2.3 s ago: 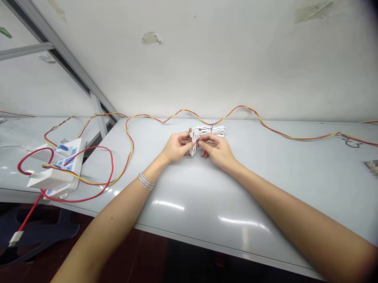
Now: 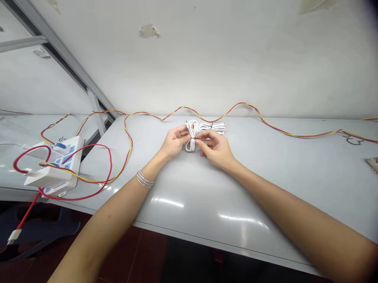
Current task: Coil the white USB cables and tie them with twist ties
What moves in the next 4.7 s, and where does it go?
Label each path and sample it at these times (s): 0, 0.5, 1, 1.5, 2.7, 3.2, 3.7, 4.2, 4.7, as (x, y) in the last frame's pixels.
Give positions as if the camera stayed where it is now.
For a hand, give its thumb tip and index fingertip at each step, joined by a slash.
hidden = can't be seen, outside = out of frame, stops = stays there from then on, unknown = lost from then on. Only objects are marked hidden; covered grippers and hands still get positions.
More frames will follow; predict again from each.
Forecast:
white USB cable: (192, 135) (191, 135) (193, 135) (193, 134) (193, 132) (193, 138) (192, 135) (191, 133) (177, 122)
left hand: (197, 136)/(198, 128) (196, 136)/(198, 127) (198, 139)/(198, 128) (197, 139)/(196, 131) (193, 139)/(195, 128) (196, 144)/(198, 135) (195, 140)/(196, 132) (194, 137)/(192, 128) (180, 122)/(179, 120)
right hand: (195, 141)/(198, 139) (194, 143)/(197, 139) (197, 134)/(202, 142) (198, 134)/(200, 136) (196, 139)/(200, 140) (196, 139)/(201, 140) (197, 142)/(201, 143) (197, 142)/(199, 144) (198, 150)/(196, 150)

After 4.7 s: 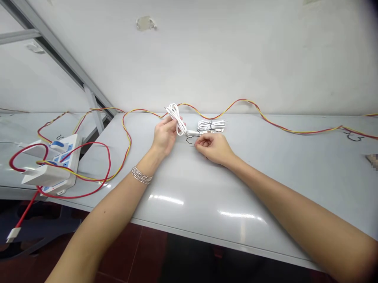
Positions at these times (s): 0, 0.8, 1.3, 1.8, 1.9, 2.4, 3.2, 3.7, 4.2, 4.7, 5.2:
white USB cable: (177, 119) (193, 131) (194, 130) (191, 130) (191, 130) (194, 131) (195, 130) (195, 133) stops
black twist tie: (191, 141) (184, 148) stops
left hand: (179, 119)/(178, 117) (197, 132)/(193, 125) (198, 134)/(192, 123) (194, 133)/(190, 122) (193, 132)/(189, 121) (196, 131)/(191, 125) (196, 132)/(186, 119) (199, 135)/(195, 127) (197, 129)/(196, 124) (195, 126)/(194, 122) (198, 134)/(194, 123)
right hand: (198, 147)/(195, 147) (194, 138)/(196, 134) (194, 135)/(201, 136) (198, 134)/(197, 131) (197, 134)/(197, 131) (193, 136)/(195, 135) (199, 128)/(206, 137) (196, 132)/(197, 135) (199, 131)/(206, 137) (202, 130)/(207, 135) (194, 133)/(198, 133)

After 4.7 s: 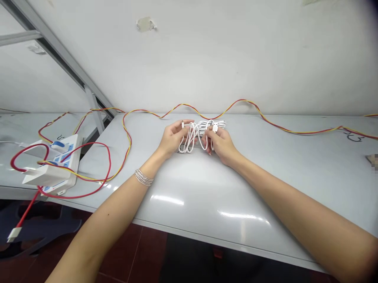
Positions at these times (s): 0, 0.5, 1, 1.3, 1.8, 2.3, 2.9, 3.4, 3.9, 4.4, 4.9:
white USB cable: (196, 135) (196, 134) (197, 131) (198, 132) (195, 134) (194, 138) (199, 134) (201, 135) (203, 131) (202, 130) (198, 129)
left hand: (195, 126)/(194, 123) (198, 134)/(194, 123) (193, 130)/(191, 121) (198, 131)/(193, 120) (201, 136)/(194, 125) (201, 135)/(196, 131) (199, 138)/(200, 129) (202, 145)/(202, 133) (199, 140)/(199, 129) (196, 136)/(192, 126) (196, 135)/(192, 126)
right hand: (202, 130)/(207, 135) (194, 133)/(198, 133) (204, 126)/(209, 131) (205, 125)/(207, 128) (194, 136)/(202, 134) (191, 144)/(200, 137) (198, 135)/(207, 132) (200, 127)/(206, 132) (205, 120)/(209, 133) (207, 119)/(211, 130) (201, 129)/(203, 128)

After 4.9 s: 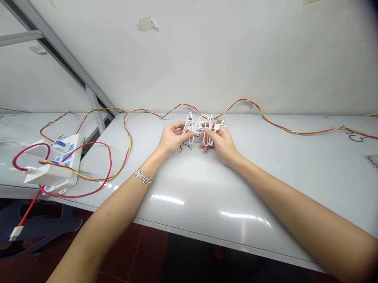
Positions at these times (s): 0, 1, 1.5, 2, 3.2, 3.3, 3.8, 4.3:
left hand: (197, 135)/(193, 126) (198, 132)/(182, 127) (196, 133)/(186, 123) (194, 132)/(190, 122) (195, 127)/(195, 124) (196, 127)/(195, 126) (198, 130)/(193, 135) (199, 131)/(199, 129)
right hand: (201, 129)/(203, 128) (196, 137)/(201, 125) (197, 139)/(200, 126) (196, 140)/(199, 127) (196, 139)/(198, 128) (196, 139)/(198, 128) (195, 137)/(196, 130) (195, 136)/(195, 130)

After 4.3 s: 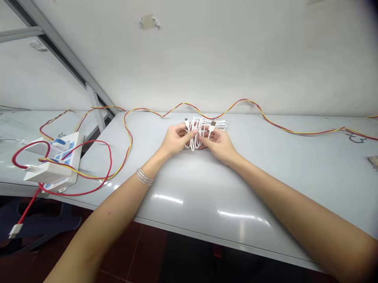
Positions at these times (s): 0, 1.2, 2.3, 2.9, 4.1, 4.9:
left hand: (200, 131)/(200, 129) (202, 136)/(199, 127) (203, 136)/(201, 128) (204, 137)/(201, 129) (205, 139)/(201, 133) (204, 136)/(200, 126)
right hand: (196, 136)/(196, 129) (195, 136)/(194, 130) (196, 136)/(194, 132) (195, 139)/(195, 141) (196, 142)/(194, 145) (198, 136)/(192, 131)

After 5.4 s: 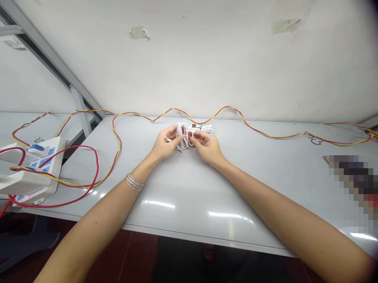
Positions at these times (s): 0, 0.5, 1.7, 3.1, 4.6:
left hand: (189, 135)/(187, 130) (184, 129)/(183, 128) (190, 135)/(180, 129) (192, 142)/(195, 132) (187, 139)/(186, 139)
right hand: (187, 137)/(187, 135) (187, 138)/(191, 135) (186, 139)/(187, 131) (189, 137)/(193, 120) (184, 145)/(182, 129)

